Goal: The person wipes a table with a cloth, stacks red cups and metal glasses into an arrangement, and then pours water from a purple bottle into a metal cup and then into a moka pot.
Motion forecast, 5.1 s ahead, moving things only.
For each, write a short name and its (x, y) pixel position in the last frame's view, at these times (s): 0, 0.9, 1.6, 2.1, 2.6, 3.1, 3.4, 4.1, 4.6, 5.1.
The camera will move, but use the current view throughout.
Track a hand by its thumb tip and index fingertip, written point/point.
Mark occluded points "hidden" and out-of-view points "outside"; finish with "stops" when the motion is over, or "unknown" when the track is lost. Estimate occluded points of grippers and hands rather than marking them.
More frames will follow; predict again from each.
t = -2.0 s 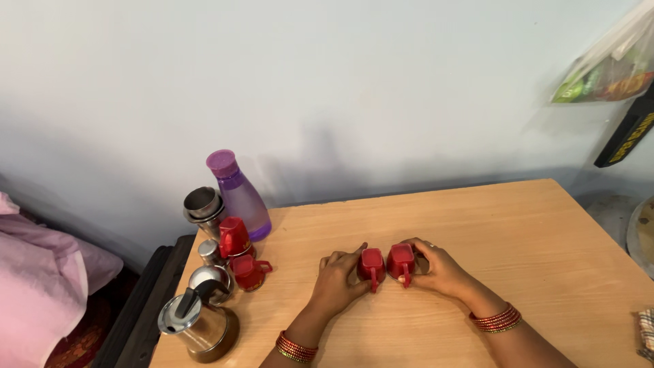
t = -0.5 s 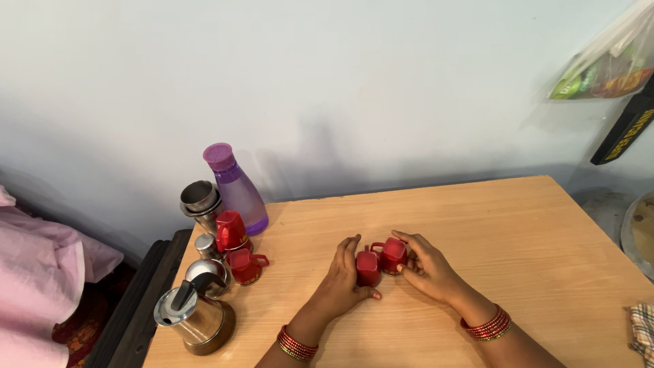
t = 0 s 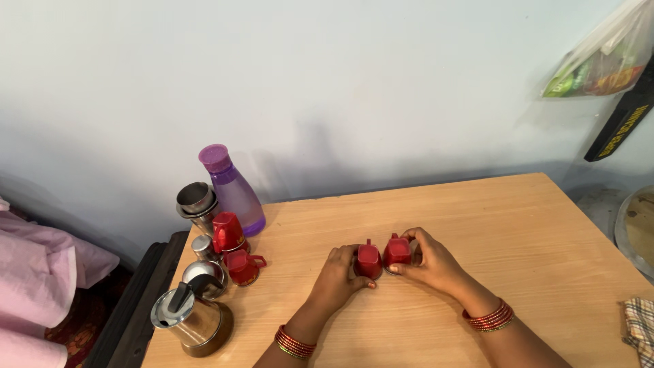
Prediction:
red cup: (227, 230) (227, 230) (230, 227) (258, 227) (330, 240) (367, 260) (397, 282) (411, 293) stops
red cup: (236, 247) (236, 247) (254, 247) (266, 246) (331, 264) (316, 262) (316, 262) (322, 260) (324, 261) (355, 292)
left hand: (376, 286)/(362, 249) (375, 269)/(348, 234) (245, 240)/(221, 229) (253, 239)/(241, 228) (309, 245)/(312, 235) (339, 264)/(347, 247) (380, 289)/(382, 274) (339, 252)/(317, 236) (335, 266)/(325, 243) (366, 314)/(348, 257)
right hand: (391, 270)/(399, 241) (405, 261)/(408, 232) (430, 228)/(417, 231) (431, 228)/(414, 232) (428, 227)/(413, 232) (399, 293)/(400, 245) (391, 292)/(385, 261) (427, 295)/(405, 286) (436, 235)/(431, 227) (433, 241)/(429, 235)

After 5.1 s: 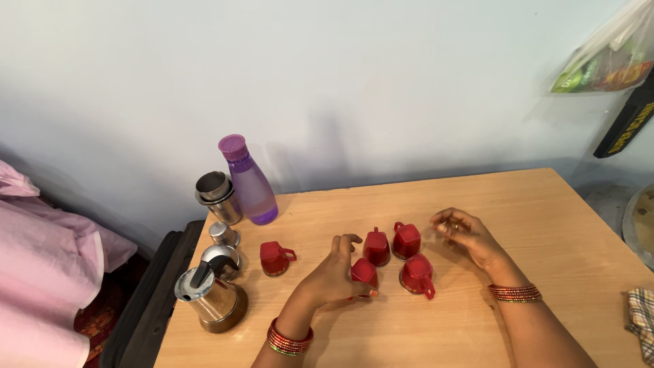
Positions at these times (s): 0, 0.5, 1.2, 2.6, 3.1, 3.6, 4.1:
red cup: (364, 274) (379, 274) stops
left hand: (374, 294)/(357, 241) (378, 283)/(369, 259) (373, 288)/(359, 227) (370, 274)/(362, 227) (372, 274)/(363, 227) (368, 274)/(363, 228) (378, 289)/(368, 226)
right hand: (440, 229)/(435, 224) (428, 265)/(422, 257) (425, 257)/(414, 219) (424, 264)/(406, 218) (424, 268)/(405, 218) (425, 268)/(404, 220) (425, 270)/(404, 223)

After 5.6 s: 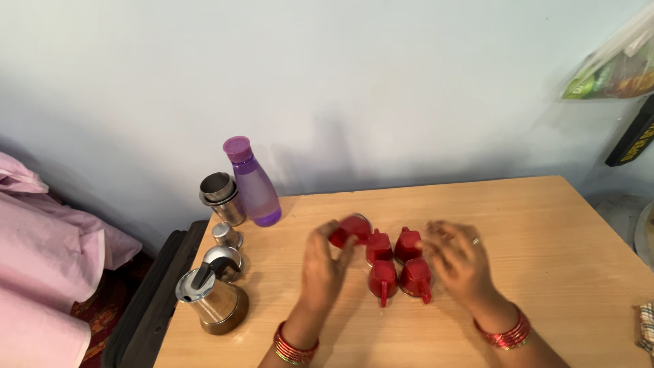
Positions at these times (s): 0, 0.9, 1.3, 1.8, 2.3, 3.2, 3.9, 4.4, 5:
red cup: (350, 231) (405, 243) (401, 245) stops
left hand: (354, 238)/(333, 224) (380, 263)/(379, 238) (386, 267)/(381, 239) (387, 279)/(380, 239) (386, 285)/(381, 239) (375, 285)/(374, 255) (374, 284)/(377, 263) (378, 286)/(375, 266) (378, 265)/(363, 241)
right hand: (416, 246)/(422, 230) (426, 245)/(423, 239) (419, 255)/(419, 240) (428, 283)/(412, 230) (414, 268)/(409, 225) (434, 254)/(437, 244) (431, 282)/(426, 263) (426, 284)/(428, 268) (454, 229)/(455, 239)

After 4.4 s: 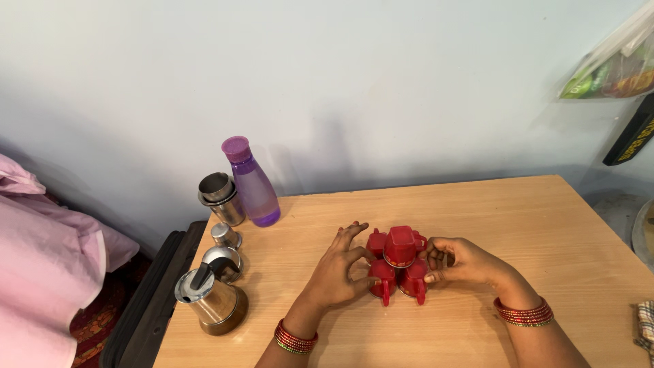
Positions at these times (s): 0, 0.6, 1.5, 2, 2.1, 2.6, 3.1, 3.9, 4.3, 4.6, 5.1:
steel moka pot: (212, 298) (212, 298) (212, 298) (226, 296) (233, 294) (327, 302) (352, 325) (488, 244) (550, 222) stops
left hand: (377, 284)/(374, 264) (377, 263)/(362, 240) (206, 241)/(192, 243) (199, 276)/(198, 267) (208, 273)/(210, 262) (304, 274)/(316, 263) (323, 303)/(327, 287) (277, 262)/(268, 253) (188, 250)/(181, 256) (184, 253)/(173, 254) (216, 245)/(222, 244)
right hand: (425, 282)/(427, 265) (452, 227)/(454, 236) (455, 212)/(450, 230) (455, 214)/(451, 234) (454, 213)/(451, 234) (463, 221)/(458, 230) (354, 334)/(350, 294) (531, 193)/(521, 210) (621, 210)/(592, 226) (625, 216)/(595, 221) (599, 210)/(585, 217)

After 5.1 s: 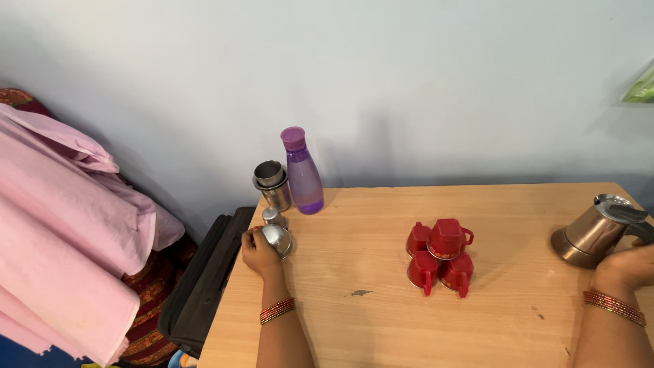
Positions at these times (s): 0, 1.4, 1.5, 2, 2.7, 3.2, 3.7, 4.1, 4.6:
round steel cup with handle: (275, 240) (406, 246) (420, 262) (434, 281) (493, 245) (486, 257) (485, 258) (483, 257) (479, 259)
round steel cup with handle: hidden (359, 242) (359, 242) (359, 242) (357, 244) (361, 244) (379, 254) (388, 255) (387, 255)
left hand: (256, 228)/(261, 228) (411, 267)/(393, 230) (416, 287)/(407, 247) (424, 298)/(417, 278) (358, 265)/(349, 220) (370, 257)/(362, 228) (377, 269)/(378, 236) (383, 273)/(384, 235) (378, 269)/(373, 229)
right hand: outside/(637, 229) (456, 266)/(481, 230) (426, 288)/(440, 245) (417, 304)/(429, 259) (492, 252)/(493, 226) (484, 273)/(480, 237) (481, 275)/(480, 238) (479, 276)/(478, 240) (484, 274)/(479, 240)

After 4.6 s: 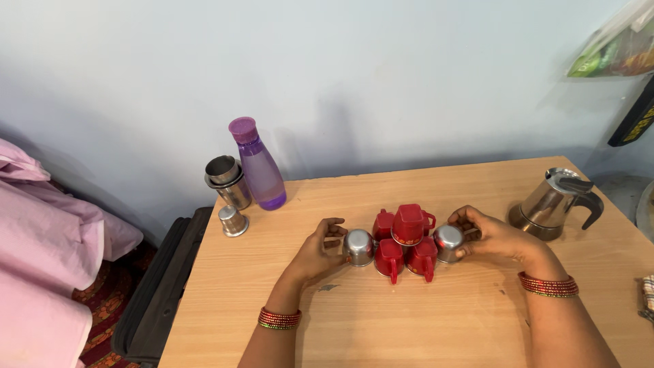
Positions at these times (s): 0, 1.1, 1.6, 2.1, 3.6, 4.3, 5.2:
small steel glass: (233, 221) (250, 218) (304, 219) (320, 216) (338, 221) stops
small steel glass: hidden hidden hidden hidden (409, 322) (401, 320) (411, 289)
left hand: (352, 262)/(344, 222) (261, 219)/(242, 208) (317, 223)/(299, 216) (324, 220)/(317, 206) (351, 236)/(334, 212) stops
right hand: (454, 256)/(448, 223) (460, 210)/(458, 203) (458, 212)/(455, 207) (467, 196)/(473, 194) (411, 298)/(397, 295) (417, 327)/(406, 304) (422, 294)/(412, 281)

